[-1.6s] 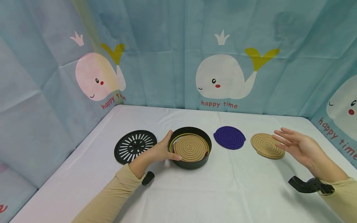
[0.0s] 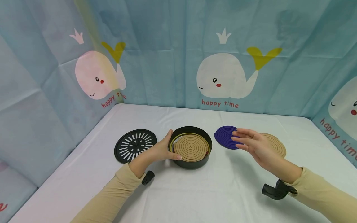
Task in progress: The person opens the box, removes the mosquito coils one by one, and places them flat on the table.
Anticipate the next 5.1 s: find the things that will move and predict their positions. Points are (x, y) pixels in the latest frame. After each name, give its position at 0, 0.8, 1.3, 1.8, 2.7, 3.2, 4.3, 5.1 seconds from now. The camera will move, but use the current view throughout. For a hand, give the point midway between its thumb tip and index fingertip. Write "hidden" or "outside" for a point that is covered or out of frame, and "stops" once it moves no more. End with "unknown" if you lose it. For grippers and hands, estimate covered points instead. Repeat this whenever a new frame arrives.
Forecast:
tan mosquito coil: (191, 147) (191, 147) (191, 147) (191, 147) (189, 148) (188, 148) (189, 145) (196, 139)
right hand: (235, 135) (213, 136) (203, 133) (196, 132) (192, 134) (191, 134) (189, 138) (201, 131)

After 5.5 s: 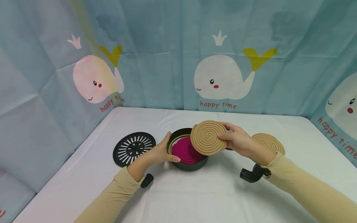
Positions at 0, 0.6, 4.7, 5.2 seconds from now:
tan mosquito coil: (209, 137) (241, 137) hidden (308, 146)
right hand: (214, 129) (248, 132) unknown

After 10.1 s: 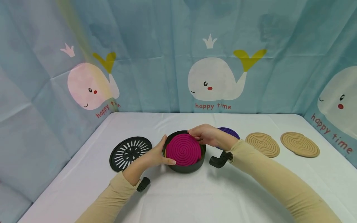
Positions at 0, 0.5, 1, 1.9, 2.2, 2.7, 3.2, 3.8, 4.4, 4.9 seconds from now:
magenta mosquito coil: (184, 150) (184, 149) (193, 143) (224, 146) (228, 152) (230, 166) (230, 168) stops
right hand: (185, 134) (185, 141) (197, 132) (225, 133) (227, 140) (226, 152) (229, 151) (234, 140) (215, 132) (193, 136)

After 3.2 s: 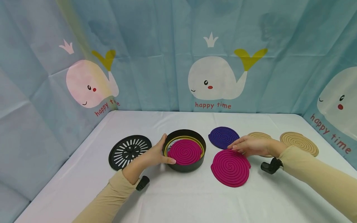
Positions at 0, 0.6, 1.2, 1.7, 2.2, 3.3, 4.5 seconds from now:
right hand: (229, 150) (234, 140) (215, 131) (193, 135) (184, 133) (181, 134) (181, 135)

